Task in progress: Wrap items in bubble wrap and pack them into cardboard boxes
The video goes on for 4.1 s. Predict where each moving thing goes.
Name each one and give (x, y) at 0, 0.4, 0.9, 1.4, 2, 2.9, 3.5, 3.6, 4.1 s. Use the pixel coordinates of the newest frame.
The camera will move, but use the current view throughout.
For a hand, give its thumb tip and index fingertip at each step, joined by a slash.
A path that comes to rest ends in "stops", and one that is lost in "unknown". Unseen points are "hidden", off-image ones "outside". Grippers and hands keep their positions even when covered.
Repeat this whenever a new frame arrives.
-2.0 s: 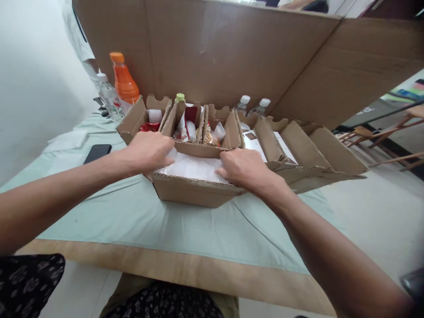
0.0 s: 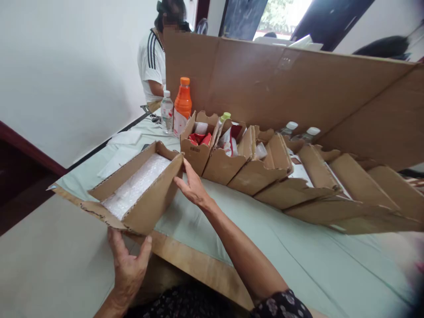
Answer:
cardboard box with white and purple packs: (136, 190) (152, 165) (153, 159) (155, 154) (174, 137) (167, 138) stops
left hand: (152, 236)/(116, 217) (164, 203)/(137, 184) (163, 187)/(125, 166) (165, 179)/(131, 158) (181, 161)/(155, 140) (184, 163)/(156, 143) (186, 166)/(158, 144) (188, 173)/(166, 149) (240, 211)/(237, 191)
right hand: (175, 178)/(177, 154) (177, 185)/(176, 174) (189, 170)/(185, 161) (194, 157)/(191, 157) (203, 156)/(199, 145) (238, 160)/(233, 157) (247, 177)/(241, 172) (278, 202)/(270, 196) (367, 241)/(378, 233)

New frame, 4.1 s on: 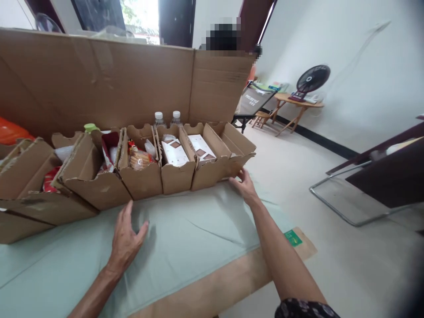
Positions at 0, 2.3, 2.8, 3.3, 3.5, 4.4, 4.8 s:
small bubble wrap piece: hidden (164, 238) (161, 234) (143, 225) (141, 241) hidden hidden
bubble wrap strip: hidden hidden hidden (161, 215) (153, 247) (148, 242) (131, 268)
folded bubble wrap piece: (170, 139) (170, 139) (170, 139) (170, 139) (170, 139) (163, 112) (141, 236)
left hand: (144, 220)/(134, 201) (162, 236)/(168, 229) (159, 239)/(157, 238) (135, 222)/(146, 221) (142, 227)/(149, 224) (143, 236)/(148, 232) (115, 263)/(125, 251)

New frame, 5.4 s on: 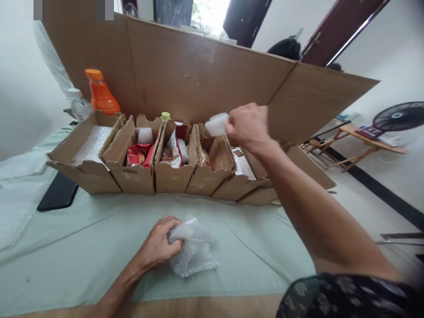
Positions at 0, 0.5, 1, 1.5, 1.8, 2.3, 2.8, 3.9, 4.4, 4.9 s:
bubble wrap strip: (195, 252) (180, 264) (179, 260) (166, 258) (170, 252) (166, 279) (156, 250) hidden (11, 209) (13, 209)
small bubble wrap roll: (217, 125) (169, 223) hidden hidden hidden hidden hidden hidden hidden hidden
small bubble wrap roll: (183, 151) (183, 151) (188, 125) (153, 230) hidden hidden hidden hidden hidden hidden
small bubble wrap roll: (144, 135) (144, 135) (144, 135) (144, 135) (143, 136) (142, 241) hidden hidden hidden hidden
left hand: (176, 240)/(183, 232) (161, 245)/(169, 221) (160, 238)/(164, 222) (142, 253)/(152, 225) (145, 244)/(149, 215) (128, 287)/(133, 263) (127, 262)/(132, 237) unknown
right hand: (229, 127)/(229, 127) (191, 150)/(189, 151) (198, 128)/(198, 130) (156, 153)/(151, 157) (144, 126)/(142, 124) (123, 244)/(126, 243) (102, 150)/(98, 147) outside/(11, 164) (42, 224)/(32, 213) (63, 218)/(56, 214)

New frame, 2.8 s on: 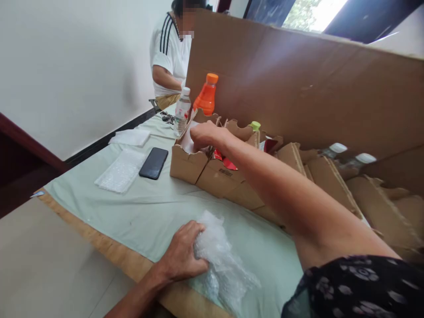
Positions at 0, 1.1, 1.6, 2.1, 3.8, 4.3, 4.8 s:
cardboard box with red and pink snack bags: (407, 216) (407, 216) (407, 216) (407, 216) (407, 216) outside (386, 296)
bubble wrap strip: (222, 261) hidden (131, 172) stops
right hand: (197, 148)/(193, 144) (148, 144)/(149, 143) (146, 192)/(142, 180) (165, 195)/(161, 190) outside outside unknown

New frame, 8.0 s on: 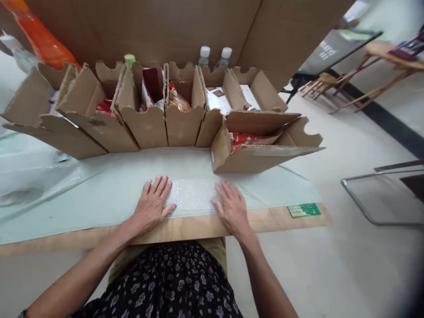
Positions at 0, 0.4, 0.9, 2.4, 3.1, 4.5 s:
rectangular bubble wrap pouch: (193, 195) (182, 196) (178, 201) (175, 193) (172, 198) (311, 117)
left hand: (172, 203)/(172, 184) (155, 193)/(154, 190) (168, 180)/(174, 167) (166, 211)/(172, 206) (163, 206)/(165, 197) (239, 165)/(250, 157)
right hand: (214, 198)/(213, 186) (205, 188)/(203, 187) (188, 219)/(184, 208) (183, 207)/(177, 205) (179, 208)/(172, 203) (326, 121)/(324, 116)

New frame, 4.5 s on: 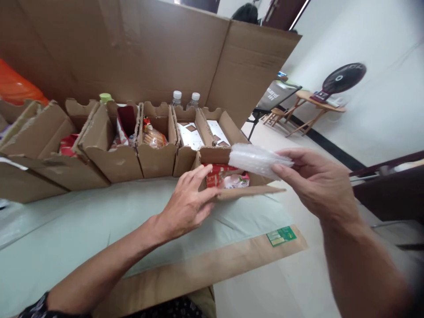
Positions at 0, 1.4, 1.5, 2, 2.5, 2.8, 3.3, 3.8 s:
cardboard box with red and pink snack bags: (232, 177) (224, 194) (211, 207) (195, 206) (232, 198) (257, 194) (257, 171) (249, 145)
rectangular bubble wrap pouch: (258, 161) (203, 213) (203, 213) (203, 213) (203, 213) (203, 213) hidden hidden
left hand: (209, 200)/(218, 191) (199, 244)/(188, 205) (180, 255)/(171, 216) (151, 261)/(141, 221) (219, 288)/(209, 226) (249, 301)/(255, 247) (176, 229)/(185, 220) (176, 230)/(184, 223)
right hand: (271, 163)/(270, 156) (249, 221)/(252, 210) (237, 230)/(240, 218) (219, 242)/(222, 225) (277, 207)/(267, 194) (296, 228)/(278, 209) (256, 198)/(257, 189) (247, 166)/(244, 159)

